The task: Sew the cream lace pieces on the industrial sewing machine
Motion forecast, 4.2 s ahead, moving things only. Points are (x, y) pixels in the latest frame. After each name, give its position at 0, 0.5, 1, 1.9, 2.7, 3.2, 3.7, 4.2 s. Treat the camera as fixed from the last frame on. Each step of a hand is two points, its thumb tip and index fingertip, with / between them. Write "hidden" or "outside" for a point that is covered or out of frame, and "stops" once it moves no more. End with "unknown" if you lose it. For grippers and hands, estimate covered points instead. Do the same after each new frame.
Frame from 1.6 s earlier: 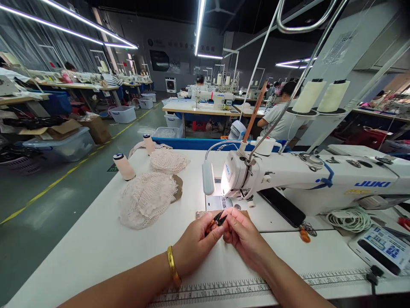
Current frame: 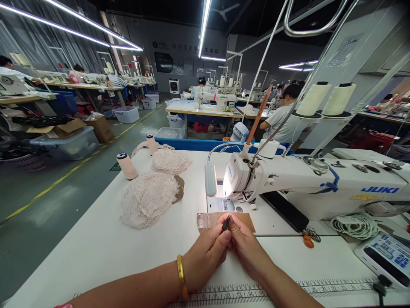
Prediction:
left hand: (233, 228)/(227, 246) (232, 229)/(238, 237) (232, 229)/(236, 241) (232, 231)/(236, 228) (230, 228)/(232, 241) (230, 229)/(229, 243) stops

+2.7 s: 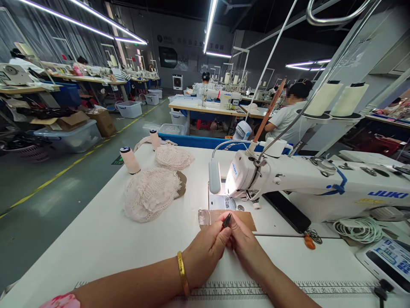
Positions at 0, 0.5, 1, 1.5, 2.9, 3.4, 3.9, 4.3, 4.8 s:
left hand: (232, 225)/(234, 238) (233, 226)/(231, 240) (231, 226)/(231, 238) (230, 225)/(229, 240) (231, 227)/(228, 246) (232, 226)/(228, 247) (233, 224)/(224, 244) (231, 226)/(227, 248) (232, 227)/(230, 246)
right hand: (229, 212)/(224, 232) (229, 212)/(225, 232) (228, 212)/(225, 232) (227, 213)/(223, 232) (230, 212)/(218, 226) (229, 212)/(221, 231) unknown

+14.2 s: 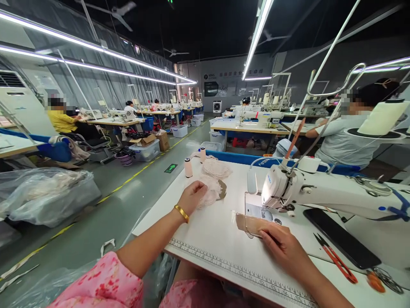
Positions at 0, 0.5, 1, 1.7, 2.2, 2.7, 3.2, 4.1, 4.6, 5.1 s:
cream lace piece: hidden (255, 274) (254, 238) (255, 238) (256, 236) (259, 237) (262, 234) (266, 231) (267, 231) (265, 223)
right hand: (258, 232)/(255, 233) (250, 251)/(250, 255) (259, 219)/(265, 226) (263, 220)/(262, 224) (265, 220)/(266, 226) (267, 217)/(268, 222) (270, 220)/(263, 220) (277, 219)/(266, 215) (278, 220)/(267, 214) (268, 241)/(270, 231)

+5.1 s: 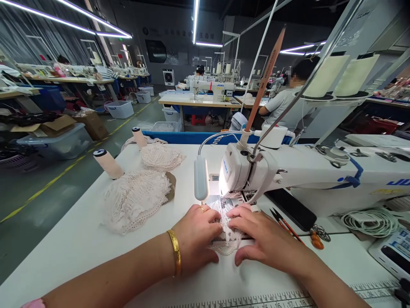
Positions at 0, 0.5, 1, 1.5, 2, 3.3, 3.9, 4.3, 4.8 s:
cream lace piece: (225, 224) (224, 210) (221, 213) (224, 217) (224, 210) (225, 206) (222, 203) (223, 197) (223, 196)
left hand: (218, 255)/(218, 237) (214, 218)/(221, 215) (228, 223)/(225, 220) (222, 232)/(226, 238) (220, 222)/(225, 228) (221, 220)/(222, 225) (219, 220)/(223, 223) (218, 212)/(220, 217) (217, 209)/(219, 211)
right hand: (231, 248)/(232, 234) (237, 209)/(232, 213) (236, 210)/(234, 217) (230, 229)/(233, 237) (233, 218)/(231, 225) (241, 222)/(227, 225) (241, 221)/(226, 224) (239, 218)/(226, 216) (239, 215)/(226, 208)

